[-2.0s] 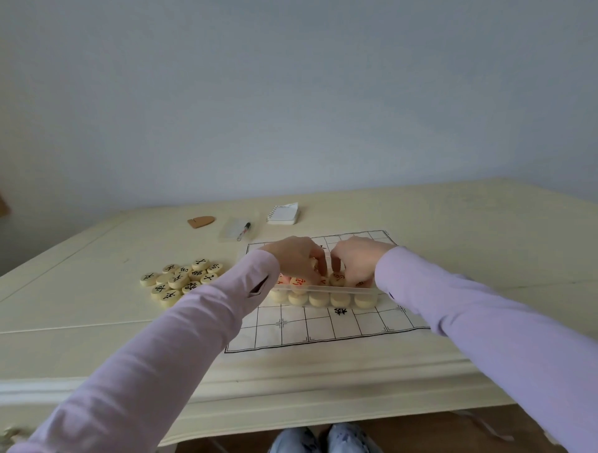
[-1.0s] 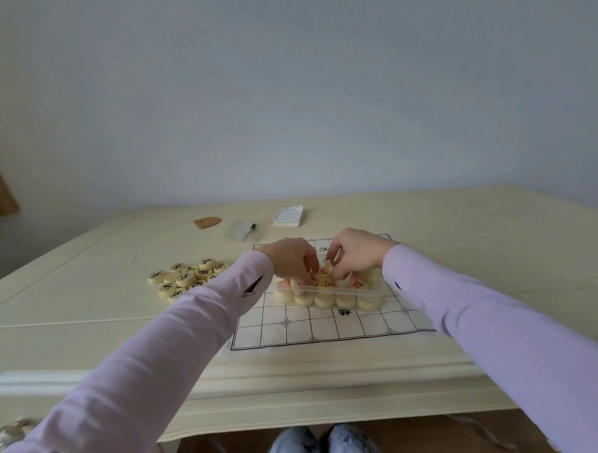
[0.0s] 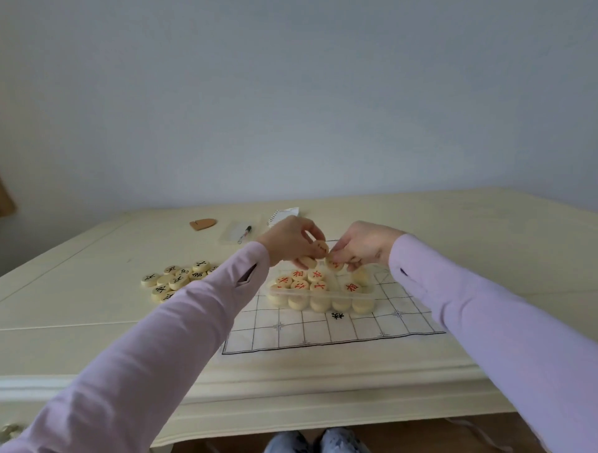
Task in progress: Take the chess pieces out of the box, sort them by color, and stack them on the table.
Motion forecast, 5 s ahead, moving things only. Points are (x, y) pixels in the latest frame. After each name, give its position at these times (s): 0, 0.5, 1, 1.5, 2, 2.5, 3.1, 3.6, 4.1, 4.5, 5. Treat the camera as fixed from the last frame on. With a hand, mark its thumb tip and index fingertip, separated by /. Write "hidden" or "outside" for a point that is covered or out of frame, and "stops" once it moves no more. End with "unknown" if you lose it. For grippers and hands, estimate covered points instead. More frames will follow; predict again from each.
handful of red chess pieces: (314, 255) (424, 259) (442, 270) (440, 275) (459, 278) stops
handful of red chess pieces: (339, 262) (469, 254) (487, 262) (491, 264) (470, 269) stops
handful of red chess pieces: hidden hidden hidden hidden hidden hidden hidden hidden (328, 267) (313, 276) (298, 275)
handful of red chess pieces: hidden hidden hidden hidden hidden hidden hidden hidden (351, 281) (350, 277) (333, 269)
left hand: (322, 253)/(323, 243) (427, 252)/(433, 252) (439, 261)/(448, 265) (442, 258)/(440, 264) (440, 269)/(447, 271) (379, 241)/(384, 236) (345, 283)/(348, 272) (345, 283)/(337, 284) (333, 264)/(331, 263) (319, 271)/(322, 270) (305, 266)/(304, 268)
right hand: (327, 261)/(327, 262) (443, 255)/(440, 257) (468, 258)/(454, 255) (466, 265)/(466, 256) (478, 260)/(463, 252) (443, 265)/(454, 243) (363, 261)/(351, 258) (363, 269)/(360, 272) (349, 276)/(349, 265) (348, 275)/(364, 275) (336, 269)/(336, 272)

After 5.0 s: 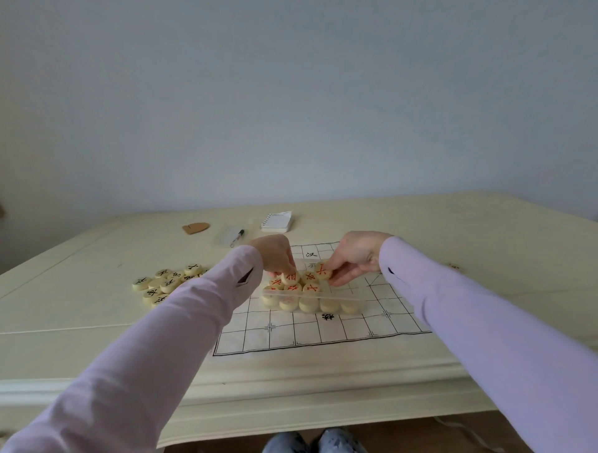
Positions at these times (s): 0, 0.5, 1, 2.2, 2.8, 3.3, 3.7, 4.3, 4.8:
handful of red chess pieces: (289, 277) (287, 281) (289, 281) (394, 266) (442, 286) (449, 282) (442, 277) hidden hidden
handful of red chess pieces: (323, 271) (310, 277) (315, 275) (429, 241) (473, 282) stops
left hand: (295, 268)/(294, 271) (297, 284)/(289, 280) (298, 289)/(292, 282) (403, 263)/(395, 263) (450, 292)/(438, 282) (460, 294)/(446, 281) (394, 246)/(391, 230) (322, 288)/(336, 294) (327, 277)/(328, 276)
right hand: (326, 271)/(325, 274) (306, 289)/(311, 279) (310, 291)/(314, 278) (415, 246)/(417, 240) (465, 281)/(472, 273) (459, 280)/(473, 276) (457, 252)/(457, 248) (351, 286)/(346, 295) (349, 278)/(340, 269)

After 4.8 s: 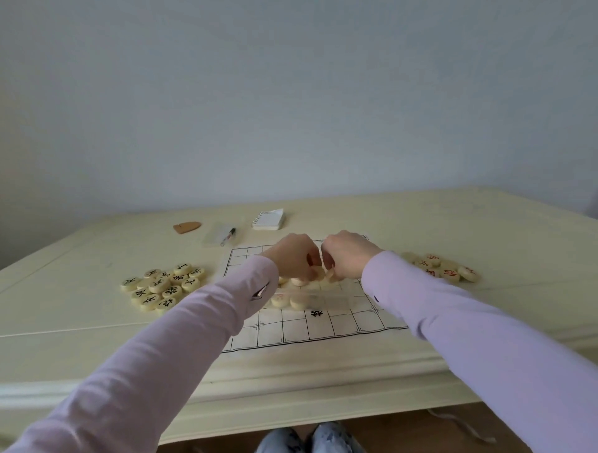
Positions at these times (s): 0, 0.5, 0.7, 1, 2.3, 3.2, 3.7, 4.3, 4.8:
left hand: (316, 274)/(318, 273) (300, 289)/(308, 291) (307, 287)/(310, 287) (320, 285)/(316, 274) (207, 247)/(202, 239) (282, 287)/(286, 284) (263, 287)/(270, 281) (293, 272)/(287, 275) (282, 269)/(290, 257)
right hand: (338, 274)/(329, 266) (335, 277)/(326, 265) (335, 286)/(327, 271) (333, 283)/(331, 270) (227, 253)/(222, 251) (297, 298)/(300, 291) (308, 301)/(310, 291) (316, 271)/(318, 267) (335, 289)/(326, 278)

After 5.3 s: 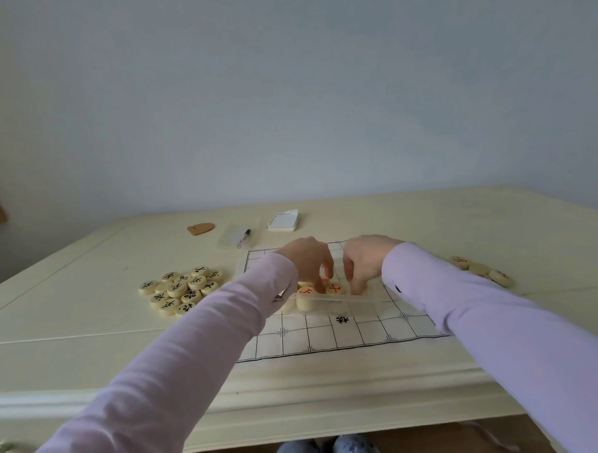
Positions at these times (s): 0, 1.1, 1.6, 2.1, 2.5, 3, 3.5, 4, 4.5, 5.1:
handful of red chess pieces: (316, 283) (331, 244) (466, 255) (473, 268) stops
handful of red chess pieces: (359, 283) (366, 242) (509, 283) (499, 285) stops
handful of red chess pieces: hidden (285, 291) (285, 291) (285, 291) (285, 291) (285, 291) (286, 289) (284, 291) (287, 287) (291, 266)
handful of red chess pieces: hidden (305, 299) (305, 299) (305, 299) (305, 299) (305, 299) (315, 282) (311, 285) (315, 283) (306, 282)
left hand: (326, 291)/(333, 275) (338, 245)/(337, 244) (474, 265)/(469, 256) (469, 270)/(476, 247) (381, 254)/(387, 241) (289, 291)/(298, 281) (291, 285)/(296, 278) (289, 294)/(290, 285) (290, 288)/(294, 281) (292, 273)/(285, 270)
right hand: (356, 291)/(349, 281) (360, 246)/(367, 247) (494, 285)/(514, 271) (499, 260)/(509, 258) (390, 243)/(391, 241) (305, 294)/(297, 281) (313, 281)/(316, 274) (305, 277)/(309, 268) (318, 290)/(315, 276) (304, 279)/(299, 261)

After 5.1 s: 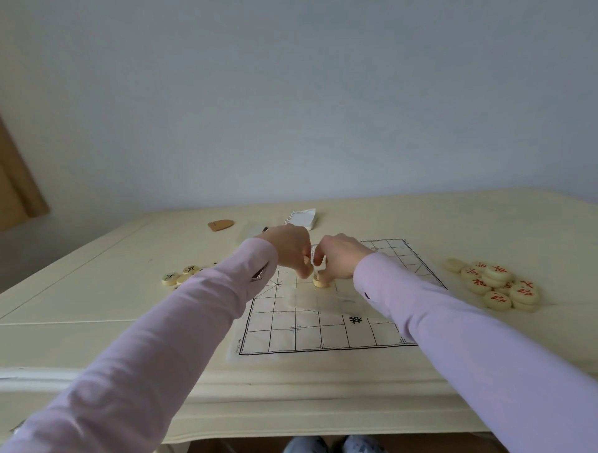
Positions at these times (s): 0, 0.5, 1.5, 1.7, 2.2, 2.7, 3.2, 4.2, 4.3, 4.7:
clear plastic box: (323, 296) (323, 296) (323, 296) (323, 296) (323, 296) (323, 296) (323, 296) (341, 277) (333, 260) (242, 212)
handful of red chess pieces: (306, 264) (304, 265) (290, 257) (309, 238) (471, 253) (478, 255) (467, 262) hidden hidden hidden
handful of red chess pieces: (320, 280) hidden hidden (341, 262) (509, 247) (518, 267) (519, 270) hidden hidden hidden
left hand: (307, 271)/(301, 268) (303, 271)/(298, 269) (288, 261)/(280, 258) (308, 242)/(296, 243) (472, 254)/(462, 256) (482, 262)/(482, 255) (468, 262)/(471, 244) (290, 264)/(294, 244) (285, 258)/(292, 239) (205, 229)/(209, 234)
right hand: (319, 278)/(315, 260) (324, 273)/(316, 272) (306, 286)/(310, 276) (336, 264)/(332, 255) (509, 245)/(515, 239) (511, 261)/(523, 260) (513, 247)/(526, 257) (399, 261)/(395, 262) (395, 245)/(391, 247) (286, 202)/(289, 216)

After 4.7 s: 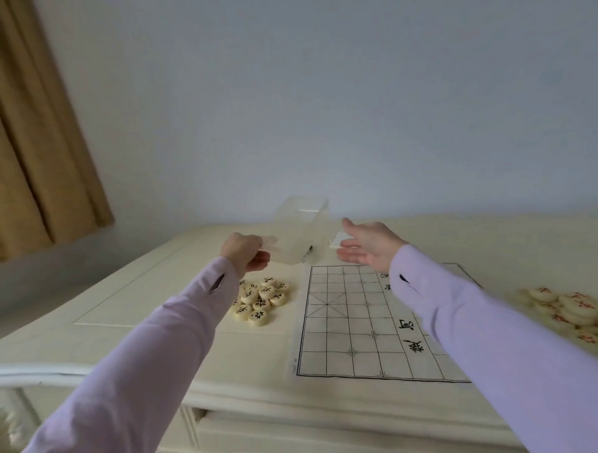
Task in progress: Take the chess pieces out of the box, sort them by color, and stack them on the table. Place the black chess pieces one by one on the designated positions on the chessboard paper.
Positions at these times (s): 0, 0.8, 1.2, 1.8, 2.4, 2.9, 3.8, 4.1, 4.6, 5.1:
clear plastic box: (297, 231) (258, 245) (248, 248) stops
left hand: (259, 245)/(264, 250) (227, 250)/(231, 249) (309, 261)/(312, 256) (346, 336)/(346, 292) (315, 261)/(313, 237) (246, 282)/(251, 272) (239, 294)/(240, 283) (266, 286)/(270, 275) (263, 307)/(267, 298) (269, 304)/(268, 293)
right hand: (340, 221)/(341, 235) (287, 243)/(288, 251) (319, 255)/(321, 257) (392, 326)/(399, 286) (372, 272)/(390, 261) (276, 285)/(277, 273) (273, 294)/(272, 279) (273, 306)/(271, 292) (286, 292)/(283, 290) (314, 311)/(316, 287)

